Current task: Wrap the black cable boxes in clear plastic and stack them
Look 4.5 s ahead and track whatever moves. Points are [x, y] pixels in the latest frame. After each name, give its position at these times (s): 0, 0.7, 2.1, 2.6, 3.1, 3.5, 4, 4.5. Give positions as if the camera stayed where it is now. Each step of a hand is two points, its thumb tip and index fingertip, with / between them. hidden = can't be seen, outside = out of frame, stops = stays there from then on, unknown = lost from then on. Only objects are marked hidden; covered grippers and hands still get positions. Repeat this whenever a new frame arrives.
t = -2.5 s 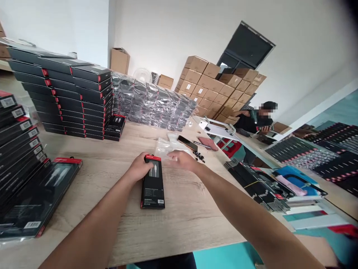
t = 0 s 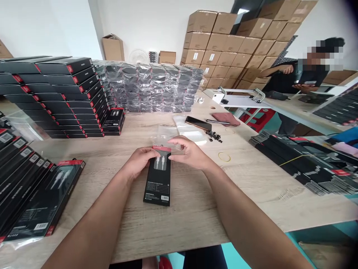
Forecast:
black cable box with red trim: [158, 177] [161, 177] [161, 175] [161, 175] [163, 188] [158, 180] [155, 176] [157, 171]
clear plastic sleeve: [168, 142] [229, 156] [163, 151] [163, 147] [182, 135] [170, 142] [167, 141] [165, 137]
left hand: [160, 156]/[162, 156] [153, 141]/[164, 155] [161, 152]/[162, 151] [161, 151]/[158, 155] [167, 164]/[164, 150] [163, 159]/[158, 148] [158, 155]/[161, 145] [157, 150]/[160, 142]
right hand: [169, 155]/[167, 143] [205, 122]/[204, 125] [167, 152]/[165, 156] [169, 148]/[169, 147] [185, 139]/[184, 139] [171, 146]/[170, 146] [173, 145]/[166, 144] [175, 148]/[173, 149]

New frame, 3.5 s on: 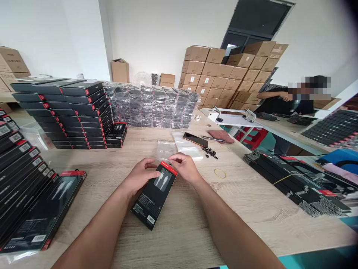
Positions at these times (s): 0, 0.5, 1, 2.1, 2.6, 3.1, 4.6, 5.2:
black cable box with red trim: [156, 194] [153, 189] [155, 184] [158, 165] [159, 165] [170, 156] [39, 205] [39, 205]
black cable box with red trim: [117, 131] [117, 131] [117, 131] [117, 131] [117, 131] [117, 131] [123, 132] [171, 151]
clear plastic sleeve: [168, 157] [166, 156] [164, 152] [160, 153] [159, 161] [167, 162] [37, 209] [37, 209]
left hand: [161, 172]/[157, 161] [157, 169]/[159, 159] [155, 164]/[158, 156] [148, 179]/[148, 173] [155, 175]/[155, 168] [162, 172]/[160, 179] [126, 148]/[128, 135] [157, 152]/[158, 148]
right hand: [169, 160]/[168, 160] [170, 159]/[164, 158] [172, 162]/[171, 163] [162, 176]/[159, 167] [162, 173]/[159, 159] [182, 148]/[180, 150] [162, 166]/[162, 171] [179, 151]/[172, 154]

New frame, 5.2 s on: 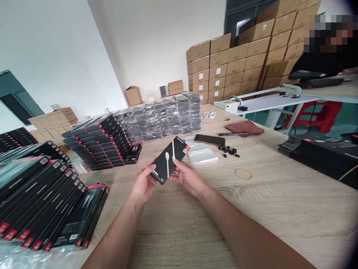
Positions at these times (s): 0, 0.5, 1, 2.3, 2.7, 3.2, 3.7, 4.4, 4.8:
black cable box with red trim: [169, 159] [157, 192] [158, 198] [154, 200] [156, 200] [157, 199] [158, 196] [150, 204] [156, 202]
clear plastic sleeve: [176, 157] [176, 157] [176, 158] [168, 170] [169, 169] [170, 169] [185, 157] [186, 157] [176, 171]
left hand: [152, 162]/[155, 158] [154, 166]/[157, 165] [154, 179]/[157, 169] [157, 173]/[161, 173] [158, 174]/[160, 175] [158, 175]/[160, 175] [158, 176]/[156, 165] [159, 179]/[164, 170] [161, 177]/[161, 168]
right hand: [175, 158]/[171, 161] [172, 166]/[175, 172] [172, 158]/[178, 161] [163, 177]/[163, 170] [164, 174]/[166, 172] [167, 173]/[166, 168] [193, 144]/[194, 147] [175, 156]/[176, 157] [169, 166]/[169, 167]

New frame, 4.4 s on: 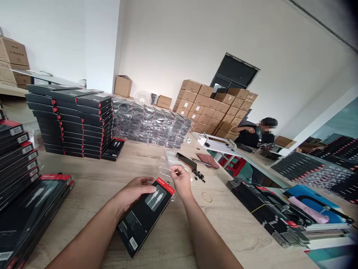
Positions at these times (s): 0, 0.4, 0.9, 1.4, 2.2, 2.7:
black cable box with red trim: [145, 215] [144, 212] [143, 208] [144, 204] [154, 186] [155, 183]
clear plastic sleeve: [173, 170] [162, 181] [159, 177] [156, 174] [159, 164] [157, 177]
left hand: [157, 189]/[157, 179] [155, 186]/[149, 175] [153, 184]/[152, 176] [149, 180]/[151, 174] [153, 172]/[150, 164] [147, 197]/[148, 186]
right hand: [170, 169]/[170, 169] [163, 176]/[161, 177] [165, 178]/[159, 177] [165, 181]/[163, 184] [168, 175]/[172, 168] [158, 188]/[156, 178]

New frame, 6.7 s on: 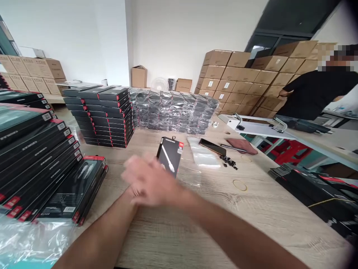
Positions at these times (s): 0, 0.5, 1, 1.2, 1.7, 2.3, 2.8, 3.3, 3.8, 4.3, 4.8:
black cable box with red trim: [169, 158] [156, 165] [166, 181] [171, 185] [172, 194] [171, 189] [171, 190] [170, 190] [169, 190] [166, 190] [169, 199]
clear plastic sleeve: [190, 176] [185, 171] [188, 164] [191, 162] [187, 166] [177, 167] [176, 168] [172, 168] [174, 168] [193, 157] [180, 164]
left hand: [154, 155]/[171, 167] [148, 152]/[168, 156] [168, 167]/[166, 160] [173, 172]/[163, 149] [178, 173]/[177, 175] [176, 170]/[174, 173] [176, 170]/[174, 174] [174, 168]/[173, 173] [173, 170]/[171, 174] [171, 171]/[168, 157] [176, 180]/[171, 168]
right hand: [134, 199]/[125, 176] [189, 155]/[191, 158] [194, 157]/[194, 165] [194, 159]/[192, 161] [184, 162]/[186, 164] [182, 169]/[182, 172] [181, 169]/[181, 172] [176, 173]/[177, 175] [180, 169]/[181, 166] [196, 159]/[196, 160] [184, 164]/[184, 165]

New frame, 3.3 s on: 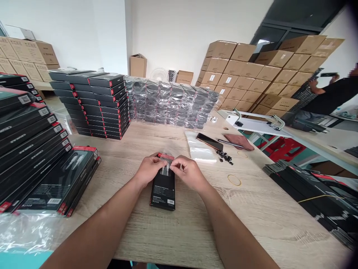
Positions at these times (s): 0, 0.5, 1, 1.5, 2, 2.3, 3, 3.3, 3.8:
black cable box with red trim: [164, 183] [163, 183] [159, 183] [162, 192] [162, 186] [163, 185] [166, 188] [166, 186] [165, 181]
clear plastic sleeve: [166, 161] [169, 161] [189, 151] [175, 157] [175, 154] [177, 153] [180, 157] [183, 153] [178, 149]
left hand: [169, 161]/[168, 166] [168, 163]/[166, 167] [165, 164]/[164, 150] [170, 173]/[166, 161] [168, 168]/[169, 155] [167, 166]/[169, 157] [171, 168]/[174, 159] [171, 166]/[174, 156] [167, 160]/[167, 151]
right hand: [171, 167]/[171, 169] [175, 162]/[177, 159] [192, 153]/[192, 154] [180, 158]/[180, 159] [178, 160]/[174, 161] [183, 159]/[183, 162] [180, 156]/[183, 156] [186, 153]/[189, 156] [184, 160]/[184, 161]

